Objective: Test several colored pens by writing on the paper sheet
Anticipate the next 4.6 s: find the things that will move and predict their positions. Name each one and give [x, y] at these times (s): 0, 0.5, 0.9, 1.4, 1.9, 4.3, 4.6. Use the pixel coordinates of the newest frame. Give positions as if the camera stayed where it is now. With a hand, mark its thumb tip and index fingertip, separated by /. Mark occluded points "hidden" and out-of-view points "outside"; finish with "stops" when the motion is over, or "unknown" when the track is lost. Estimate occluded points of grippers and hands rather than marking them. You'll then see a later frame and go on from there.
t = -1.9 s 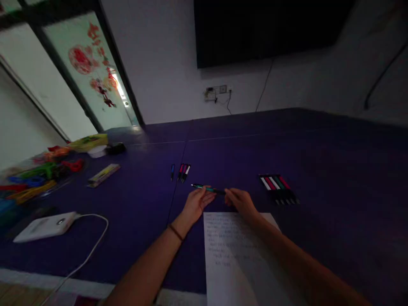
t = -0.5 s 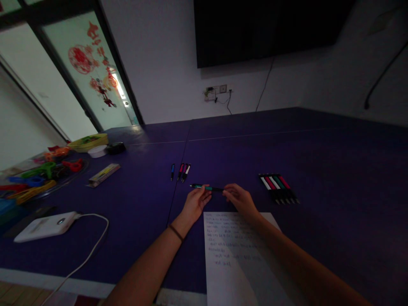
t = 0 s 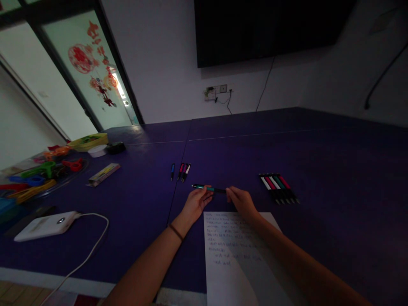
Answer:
green pen with black grip: [209, 189] [209, 188] [209, 188] [208, 189] [210, 191] [231, 200] [231, 196]
right hand: [226, 190]/[229, 200] [225, 193]/[226, 200] [226, 191]/[229, 202] [224, 193]/[225, 200] [225, 194]/[231, 206] [225, 193]/[223, 185] [228, 191]/[227, 178]

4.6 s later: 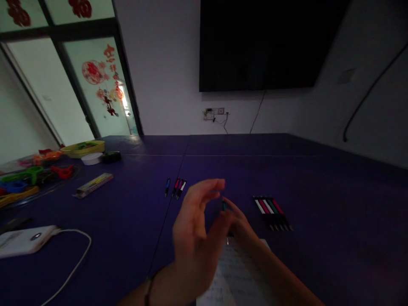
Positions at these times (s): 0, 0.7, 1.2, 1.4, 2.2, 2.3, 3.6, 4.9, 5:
left hand: [217, 208]/[208, 190] [227, 224]/[231, 215] [219, 211]/[230, 218] [217, 209]/[231, 218] [228, 229]/[233, 218] [228, 231]/[233, 218] [228, 231]/[231, 212] [225, 222]/[217, 201] [225, 219]/[215, 199]
right hand: [223, 213]/[222, 199] [238, 201]/[230, 202] [244, 200]/[230, 200] [244, 201]/[231, 200] [229, 208]/[228, 201] [231, 206]/[230, 201] [233, 204]/[227, 199] [231, 203]/[224, 204] [227, 207]/[221, 206]

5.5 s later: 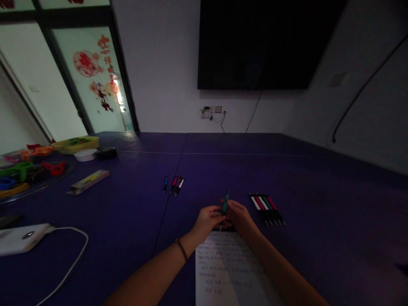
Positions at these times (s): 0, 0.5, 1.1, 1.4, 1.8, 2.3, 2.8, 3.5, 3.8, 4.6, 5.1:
green pen with black grip: [224, 210] [229, 204] [267, 197] [277, 252] [264, 259] [264, 269] [263, 266] stops
left hand: [228, 218]/[225, 209] [247, 289]/[235, 264] outside outside/[256, 304] outside outside outside outside outside outside outside
right hand: [227, 204]/[222, 203] [230, 199]/[226, 202] [247, 186]/[249, 192] [243, 232]/[239, 237] [234, 250]/[241, 269] [237, 256]/[247, 276] [237, 258]/[246, 277] [238, 257]/[247, 276] [239, 259]/[247, 277] [241, 258]/[249, 276] [243, 258]/[249, 274]

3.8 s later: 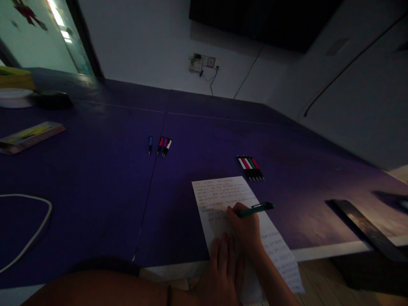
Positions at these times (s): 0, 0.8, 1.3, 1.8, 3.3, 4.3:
green pen with black grip: [250, 211] [251, 210] [251, 210] [252, 209] [253, 209] [261, 209]

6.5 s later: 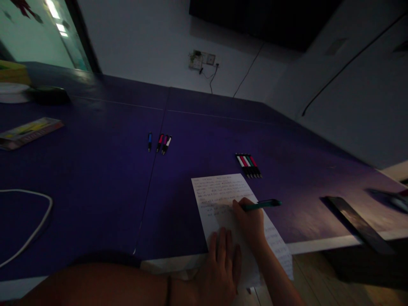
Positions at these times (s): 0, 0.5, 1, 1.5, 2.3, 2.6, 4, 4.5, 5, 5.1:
green pen with black grip: [256, 206] [258, 205] [257, 205] [257, 205] [257, 204] [259, 204] [267, 206] [248, 204] [223, 168] [227, 170]
right hand: [235, 201]/[239, 212] [235, 201]/[239, 212] [236, 202]/[240, 212] [236, 201]/[240, 212] [237, 201]/[241, 211] [238, 200]/[242, 210] [240, 200]/[245, 211] [229, 195]/[231, 210] [222, 164]/[217, 167] [229, 160]/[217, 163]

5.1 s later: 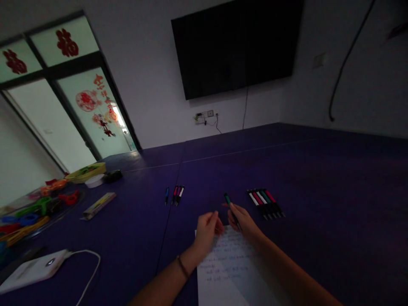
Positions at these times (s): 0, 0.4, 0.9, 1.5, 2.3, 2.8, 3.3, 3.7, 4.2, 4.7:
green pen with black grip: [233, 213] [228, 220] [227, 221] [226, 220] [226, 219] [226, 222] [225, 225] [224, 227] [224, 228] [226, 230]
left hand: [217, 212]/[223, 229] [224, 220]/[225, 221] [228, 228]/[229, 219] [228, 226]/[230, 223] [205, 206]/[228, 220] [219, 216]/[226, 219] [224, 229]/[220, 206] [224, 232]/[219, 206] [223, 233]/[217, 206] [227, 231]/[220, 207]
right hand: [230, 203]/[223, 207] [222, 217]/[221, 213] [222, 219]/[222, 206] [225, 218]/[224, 201] [236, 203]/[227, 201] [234, 205]/[225, 203] [233, 206]/[223, 208] [231, 206]/[222, 209] [229, 207]/[221, 210] [222, 218]/[220, 214]

